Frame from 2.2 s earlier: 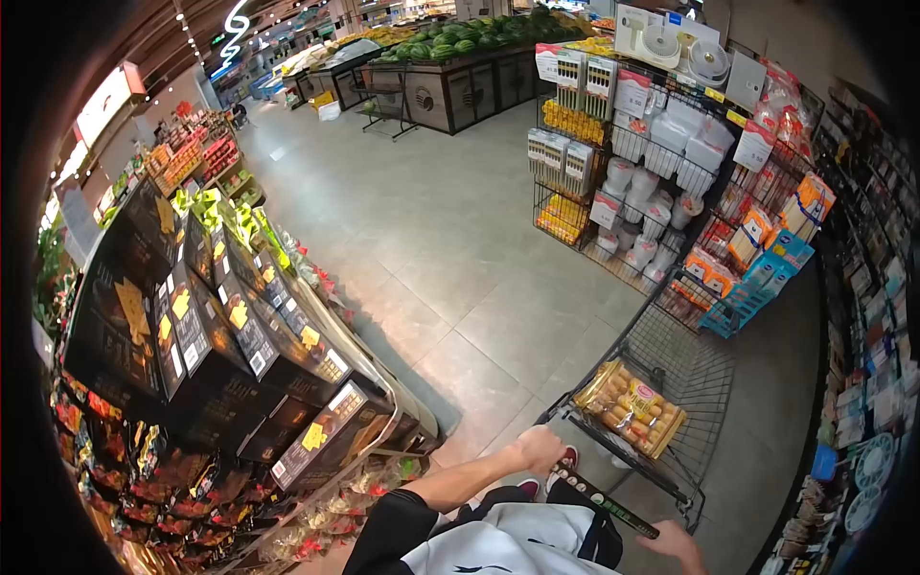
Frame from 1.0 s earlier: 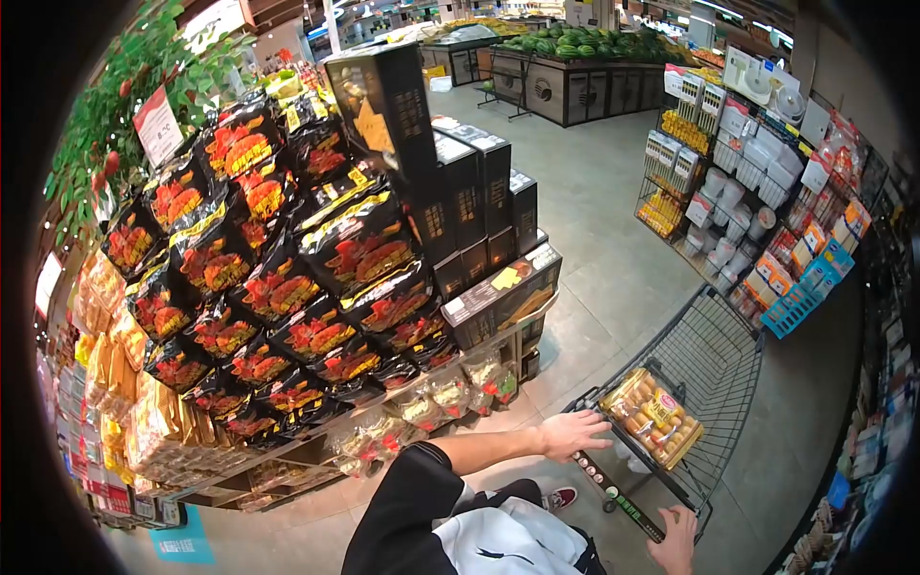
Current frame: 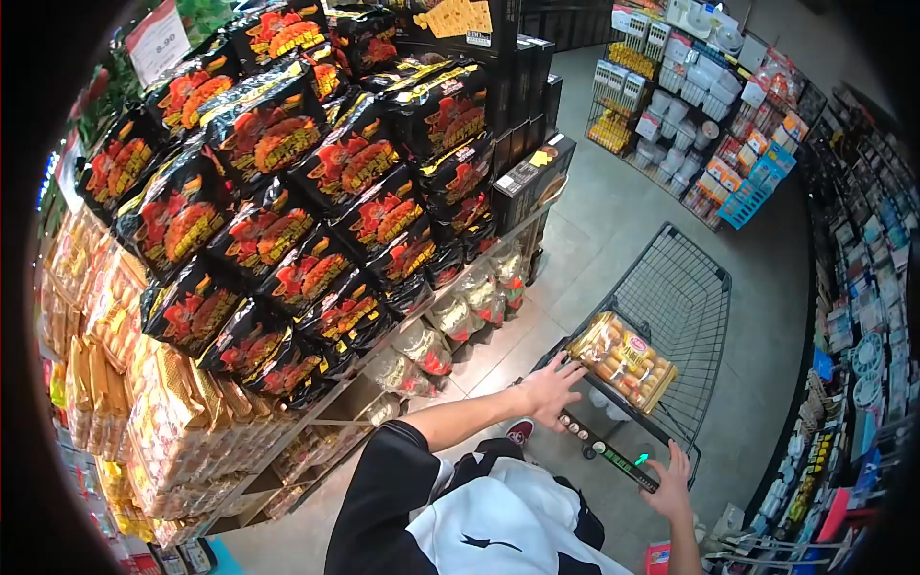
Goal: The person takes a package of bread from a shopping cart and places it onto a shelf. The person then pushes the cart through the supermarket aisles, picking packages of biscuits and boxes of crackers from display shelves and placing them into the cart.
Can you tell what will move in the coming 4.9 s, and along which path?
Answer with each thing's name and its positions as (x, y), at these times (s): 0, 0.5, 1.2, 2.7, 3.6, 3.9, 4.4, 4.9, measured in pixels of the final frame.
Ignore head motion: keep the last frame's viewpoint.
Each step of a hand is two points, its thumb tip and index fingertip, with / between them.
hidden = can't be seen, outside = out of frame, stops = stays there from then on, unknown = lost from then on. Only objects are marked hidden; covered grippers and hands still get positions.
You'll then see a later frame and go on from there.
gray wire shopping cart: (654, 345) (634, 412) (541, 496) outside (407, 552) stops
gold-edged package of bread rolls: (622, 362) (622, 362) (622, 362) (622, 362) (389, 554) (376, 569) outside (162, 527)
left hand: (563, 429)/(579, 394) (510, 501)/(525, 467) (397, 559)/(414, 534) outside (345, 555)/(342, 537) outside/(321, 571) outside outside/(154, 566)
right hand: (642, 492)/(649, 464) (597, 557)/(606, 536) outside outside outside outside outside (173, 560)/(172, 544)

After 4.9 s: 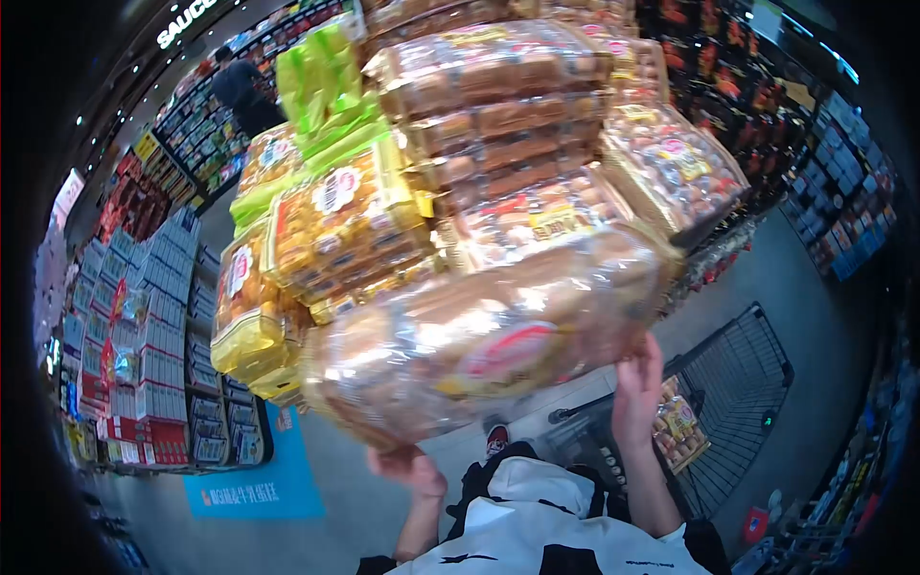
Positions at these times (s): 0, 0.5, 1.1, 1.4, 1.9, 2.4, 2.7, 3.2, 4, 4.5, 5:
gold-edged package of bread rolls: (489, 338) (372, 344) (381, 327) (389, 331) (385, 326) (392, 335) stops
gold-edged package of bread rolls: (678, 427) (678, 427) (678, 427) (678, 427) (678, 427) (678, 427) (678, 427) (695, 421) (672, 423) (742, 389) (613, 365)
left hand: (422, 460)/(370, 441) (325, 421)/(300, 406) (337, 388)/(303, 373) (338, 393)/(303, 376) (343, 382)/(307, 366) (416, 392)/(368, 362) (628, 387)/(627, 339) (677, 420)/(676, 400) (657, 410)/(642, 398) (744, 398)/(756, 367) (512, 418)/(482, 398)
right hand: (622, 366)/(641, 328) (453, 373)/(474, 329) (443, 372)/(456, 333) (459, 370)/(462, 342) (454, 351)/(456, 330) (556, 387)/(561, 362) (686, 410)/(698, 393) (707, 451)/(704, 452) (678, 456)/(678, 462) (727, 437)/(723, 427) (703, 343)/(698, 319)

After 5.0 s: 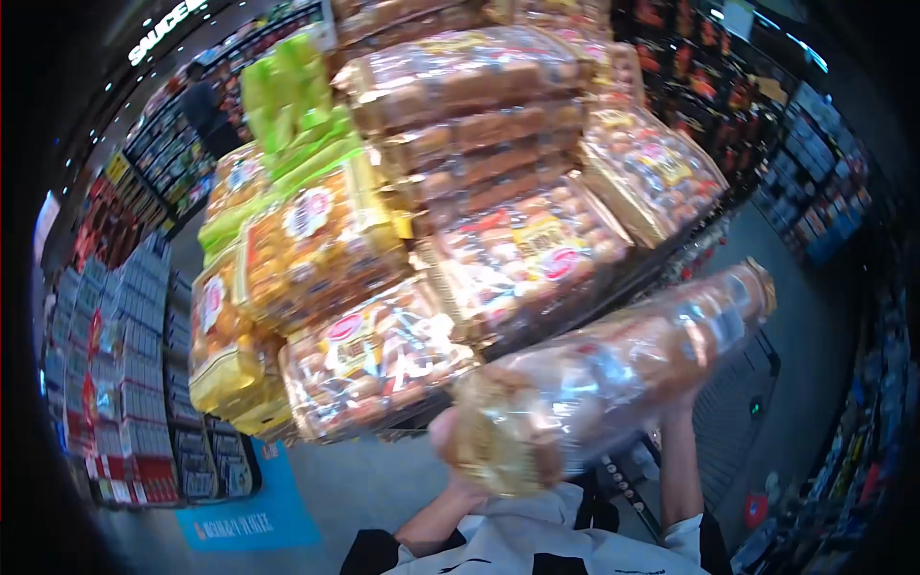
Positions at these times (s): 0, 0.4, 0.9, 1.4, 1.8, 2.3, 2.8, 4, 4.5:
gold-edged package of bread rolls: (611, 381) (356, 339) (348, 355) (364, 351) (361, 333) (365, 345) (373, 357) stops
gold-edged package of bread rolls: hidden (662, 417) (662, 417) (662, 417) (662, 417) (662, 417) (662, 417) (657, 421) (705, 381)
left hand: (512, 443)/(481, 427) (306, 444)/(268, 429) (285, 428)/(252, 406) (324, 434)/(270, 405) (320, 413)/(265, 387) (339, 424)/(278, 423) (605, 405)/(609, 385) (644, 406)/(630, 399) (709, 399)/(710, 382)
right hand: (696, 348)/(689, 324) (467, 339)/(483, 296) (437, 376)/(459, 327) (445, 392)/(466, 331) (432, 359)/(446, 309) (503, 390)/(523, 343) (700, 411)/(712, 395) (667, 452)/(666, 457) (679, 435)/(673, 431)

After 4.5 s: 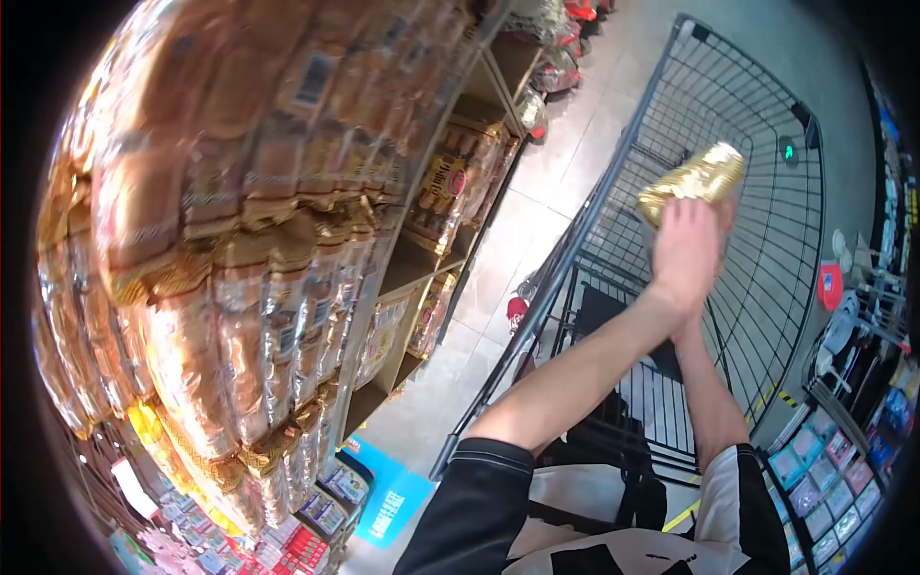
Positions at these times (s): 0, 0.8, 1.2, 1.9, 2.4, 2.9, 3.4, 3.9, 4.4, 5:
gray wire shopping cart: (690, 259) (690, 259) (690, 259) (690, 259) (690, 259) (690, 259) (720, 261) (747, 236) (758, 138) (763, 46)
gold-edged package of bread rolls: (693, 190) (512, 201) (461, 218) (444, 199) (449, 197) (465, 186) (465, 186) (465, 186) (465, 186) hidden
left hand: (706, 252)/(697, 214) (444, 301)/(414, 260) (427, 291)/(425, 279) (415, 253)/(422, 254) (429, 252)/(429, 260) (455, 308)/(421, 280) (517, 472)/(543, 424) (549, 439)/(552, 418) (592, 344)/(599, 317) (684, 108)/(692, 106)
right hand: (685, 280)/(675, 271) (711, 186)/(713, 169) (509, 143)/(520, 142) (469, 136)/(468, 134) (460, 157)/(463, 141) (537, 197)/(522, 163) (671, 531)/(673, 504) (702, 504)/(705, 488) (744, 432)/(744, 415) (836, 259)/(831, 262)

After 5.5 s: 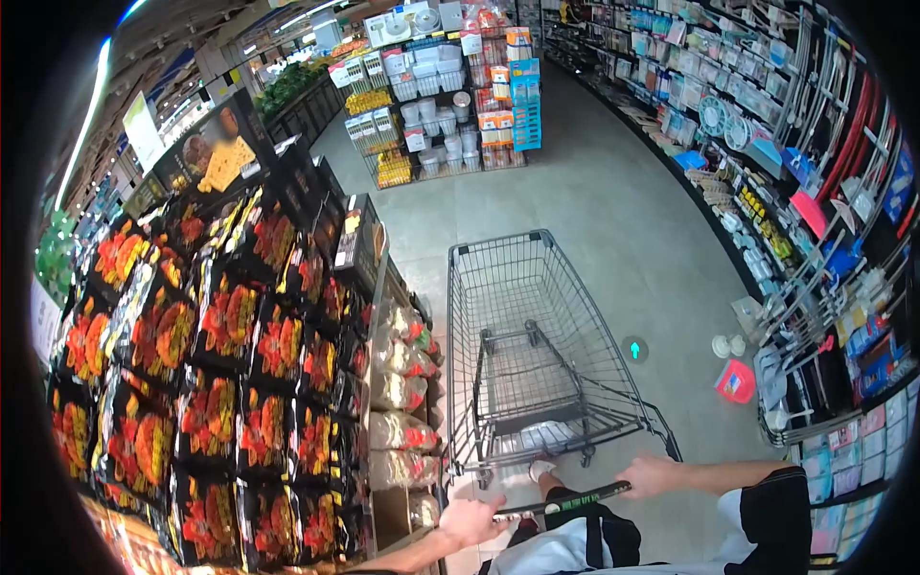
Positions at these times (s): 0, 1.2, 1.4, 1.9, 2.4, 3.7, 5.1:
gray wire shopping cart: (532, 359) (502, 217) (499, 201) (495, 184) (495, 174) (514, 155) (472, 175)
left hand: (510, 521)/(499, 507) (476, 274)/(470, 259) (469, 246)/(459, 241) (441, 203)/(433, 205) (430, 181)/(420, 181) (439, 130)/(438, 127) (390, 137)/(395, 137)
right hand: (623, 496)/(624, 486) (564, 257)/(556, 247) (547, 228)/(542, 221) (509, 206)/(515, 207) (477, 182)/(489, 184) (455, 142)/(462, 146) (375, 157)/(382, 161)

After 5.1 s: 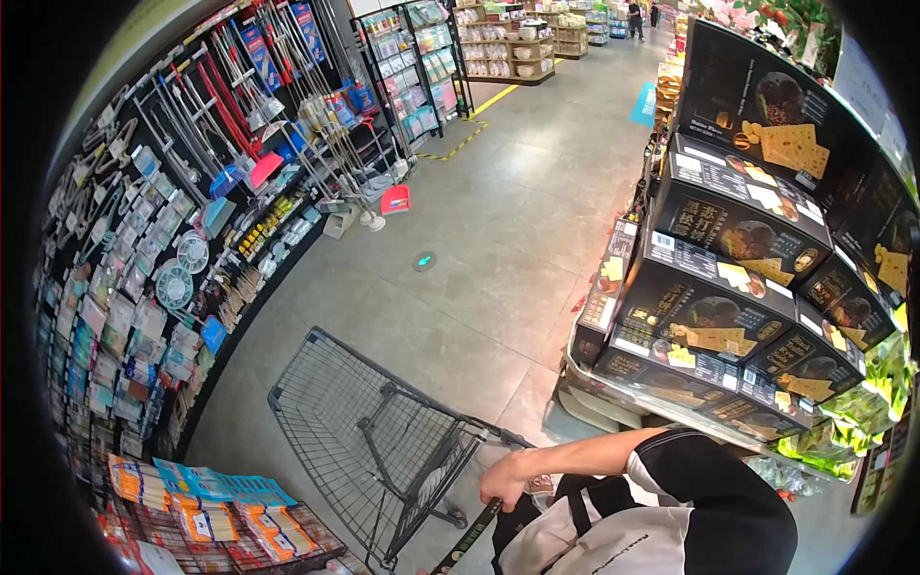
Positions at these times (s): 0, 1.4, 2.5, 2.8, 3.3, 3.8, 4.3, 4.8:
gray wire shopping cart: (385, 446) (560, 560) outside outside outside outside outside hidden
right hand: (510, 510)/(500, 501) (669, 570)/(660, 562) outside outside outside (806, 574)/(802, 571) unknown

